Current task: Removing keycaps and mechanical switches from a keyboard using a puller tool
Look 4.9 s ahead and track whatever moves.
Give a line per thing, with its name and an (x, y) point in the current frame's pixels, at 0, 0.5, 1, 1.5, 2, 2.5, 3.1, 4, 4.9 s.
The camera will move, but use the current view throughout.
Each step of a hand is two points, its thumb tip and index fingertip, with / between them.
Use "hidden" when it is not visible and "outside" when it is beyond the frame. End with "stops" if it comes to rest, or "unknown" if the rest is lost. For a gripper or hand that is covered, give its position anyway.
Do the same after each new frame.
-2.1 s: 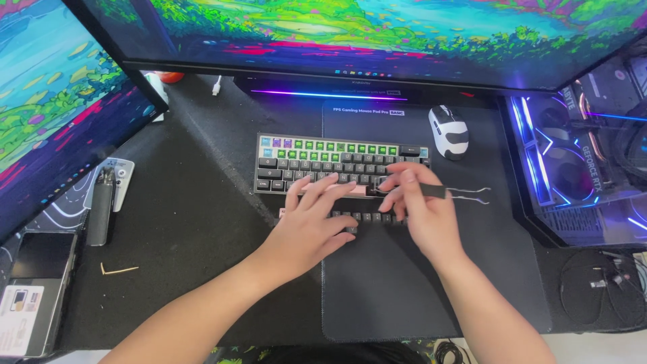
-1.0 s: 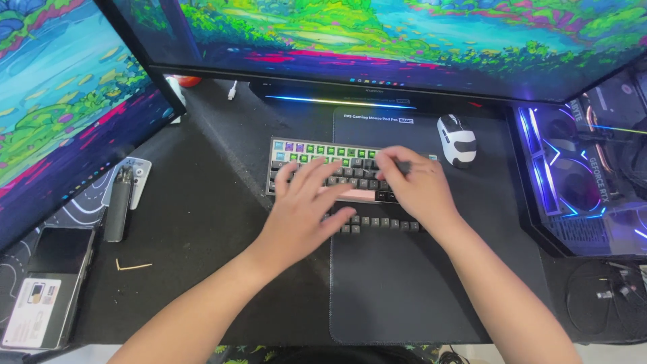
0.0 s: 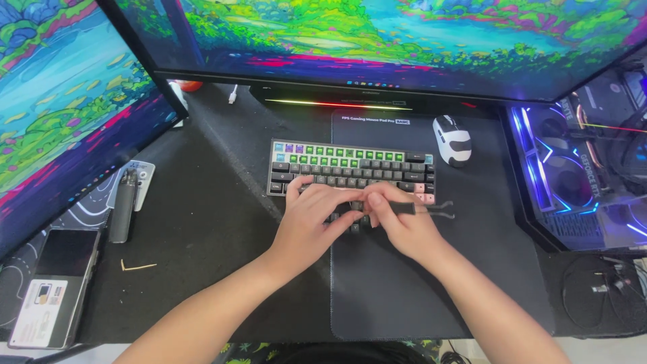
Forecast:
wire keycap puller with black handle: (402, 207) (420, 200) (433, 194) (414, 170) (387, 142) (404, 202) (442, 184) (440, 176) (406, 142)
grey U keycap: (357, 205) (365, 210) (366, 228) stops
grey I keycap: (366, 164) (366, 164) (366, 164) (366, 164) (365, 164) (362, 207) (379, 221) hidden (375, 228)
left hand: (359, 213)/(361, 194) (368, 217)/(364, 205) (366, 234)/(366, 219) (356, 208)/(351, 180) (340, 195)/(337, 169) (366, 214)/(366, 195) (383, 228)/(377, 218) (374, 233)/(376, 227) (357, 208)/(358, 191)
right hand: (372, 192)/(358, 202) (390, 185)/(379, 192) (405, 175)/(393, 181) (394, 157)/(388, 163) (367, 136)/(371, 172) (373, 191)/(365, 210) (415, 168)/(401, 175) (427, 157)/(406, 167) (382, 136)/(378, 160)

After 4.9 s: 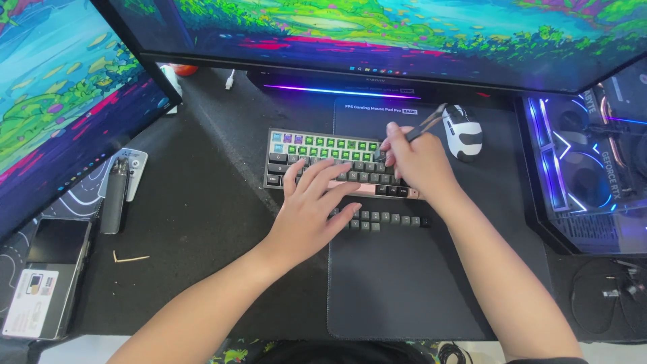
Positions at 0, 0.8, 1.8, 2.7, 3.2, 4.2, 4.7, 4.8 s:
wire keycap puller with black handle: (412, 134) (416, 211) (472, 184) (409, 143) (449, 185) (470, 183) (474, 178) (476, 178)
grey O keycap: (379, 157) (370, 208) hidden (387, 228) stops
grey P keycap: (391, 158) (391, 158) (391, 158) (390, 158) (399, 192) (406, 215) (399, 227) (398, 228)
left hand: (358, 205)/(359, 187) (371, 213)/(373, 198) (390, 231)/(388, 223) (378, 200)/(374, 178) (398, 200)/(401, 179) (407, 216)/(404, 204) (400, 235)/(401, 218) (398, 234)/(401, 217)
right hand: (387, 127)/(382, 153) (385, 196)/(371, 202) (461, 159)/(428, 162) (391, 138)/(393, 167) (421, 167)/(404, 192) (442, 165)/(426, 169) (448, 158)/(431, 165) (452, 156)/(434, 164)

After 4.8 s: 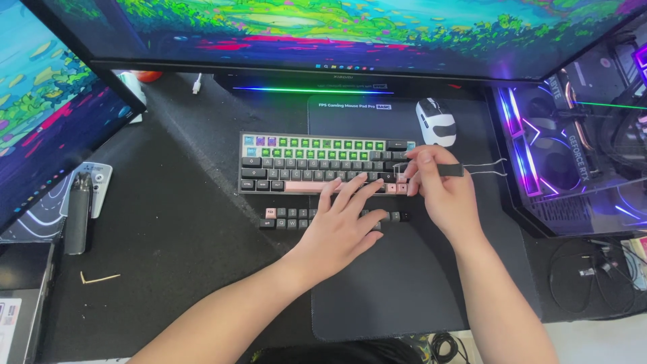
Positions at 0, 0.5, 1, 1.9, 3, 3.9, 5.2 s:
wire keycap puller with black handle: (449, 170) (423, 157) (393, 136) (413, 189) (448, 159) (424, 132) (457, 169)
grey left-bracket keycap: (376, 156) (376, 156) (375, 156) (371, 201) hidden (383, 226) (383, 226)
grey right-bracket keycap: (387, 156) (387, 156) (387, 156) (387, 156) (387, 156) (385, 156) (395, 226)
left hand: (377, 232)/(379, 214) (361, 202)/(356, 175) (337, 181)/(331, 158) (368, 208)/(368, 195) (387, 232)/(385, 224) (373, 207)/(370, 187) (398, 232)/(394, 224)
right hand: (424, 150)/(408, 159) (393, 152)/(392, 152) (372, 132)/(381, 162) (381, 178)/(374, 190) (439, 140)/(414, 151) (398, 125)/(391, 155) (429, 150)/(415, 159)

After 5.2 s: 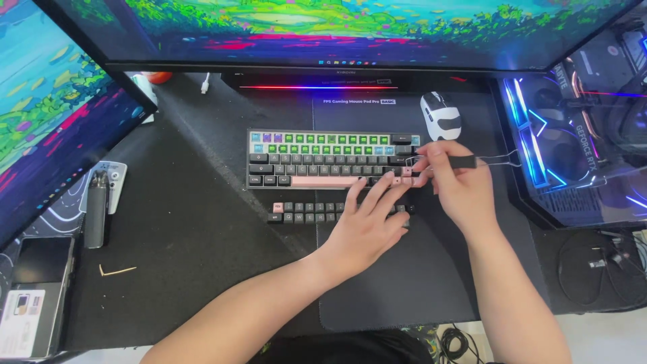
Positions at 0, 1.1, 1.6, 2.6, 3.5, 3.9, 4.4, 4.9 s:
wire keycap puller with black handle: (461, 162) (447, 150) (421, 144) (424, 180) (485, 159) (500, 154) (490, 146) (452, 150)
wide grey backslash keycap: (403, 150) (403, 150) (401, 150) (381, 186) (420, 204) (419, 219) (415, 218) (413, 220)
left hand: (404, 225)/(400, 217) (408, 224)/(407, 199) (398, 208)/(398, 184) (383, 193)/(383, 175) (414, 209)/(410, 199) (413, 223)/(411, 215) (413, 222)/(418, 211) (413, 225)/(414, 203)
right hand: (433, 143)/(419, 152) (425, 137)/(420, 147) (403, 138)/(409, 151) (389, 167)/(387, 188) (450, 145)/(444, 150) (476, 134)/(459, 143) (491, 124)/(453, 134) (428, 140)/(425, 148)

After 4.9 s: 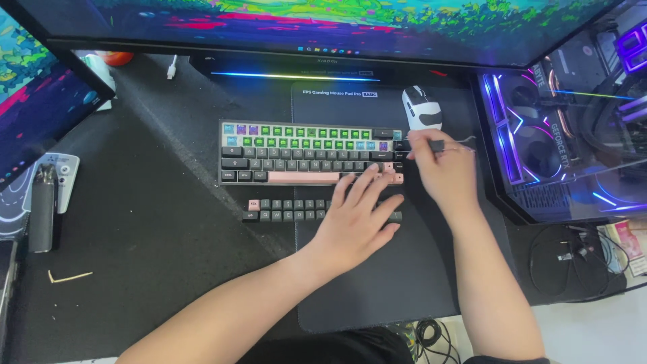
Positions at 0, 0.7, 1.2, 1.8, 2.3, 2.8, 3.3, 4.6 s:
wire keycap puller with black handle: (436, 146) (418, 137) (440, 141) (431, 166) (494, 144) (486, 145) (441, 154) (224, 133)
small black keycap: (398, 146) (398, 145) (392, 163) (385, 184) (414, 218) (409, 215) stops
left hand: (396, 222)/(398, 199) (386, 197)/(386, 175) (384, 194)/(378, 170) (386, 193)/(387, 179) (414, 221)/(412, 212) (406, 221)/(405, 210) (261, 168)/(267, 156) (212, 170)/(214, 154)
right hand: (412, 134)/(408, 143) (395, 134)/(400, 141) (408, 137)/(396, 164) (392, 171)/(390, 167) (482, 121)/(454, 125) (471, 122)/(442, 127) (427, 137)/(413, 125) (217, 140)/(233, 144)

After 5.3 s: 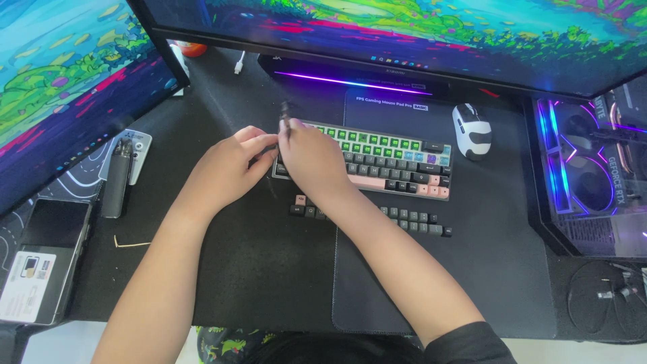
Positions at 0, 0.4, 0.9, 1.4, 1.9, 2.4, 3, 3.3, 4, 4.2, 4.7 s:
wire keycap puller with black handle: (285, 125) (309, 117) (389, 115) (380, 132) (363, 121) (350, 118) (315, 128) (332, 122) (374, 194) (373, 196) (405, 187)
wide black Caps Lock keycap: (283, 150) (284, 145) (284, 220) (291, 219) (294, 219) (293, 220) (293, 220) (293, 220) hidden hidden hidden
grey A keycap: (304, 149) (304, 149) (304, 149) (304, 149) (304, 149) (304, 149) (302, 151) (303, 149) (333, 196) (332, 197) (310, 221)
left hand: (274, 157)/(279, 142) (279, 156)/(279, 141) (273, 233)/(278, 221) (279, 228)/(277, 213) (283, 230)/(280, 216) (282, 197)/(272, 191) (289, 158)/(291, 139) (303, 157)/(303, 136) (333, 201)/(337, 185) (331, 204)/(333, 191) (308, 231)/(306, 221)
right hand: (282, 125)/(288, 140) (289, 118)/(290, 141) (355, 104)/(350, 140) (360, 138)/(359, 162) (332, 134)/(329, 136) (323, 106)/(320, 131) (295, 128)/(306, 154) (301, 120)/(306, 160) (343, 183)/(336, 183) (346, 183)/(339, 185) (379, 166)/(366, 173)

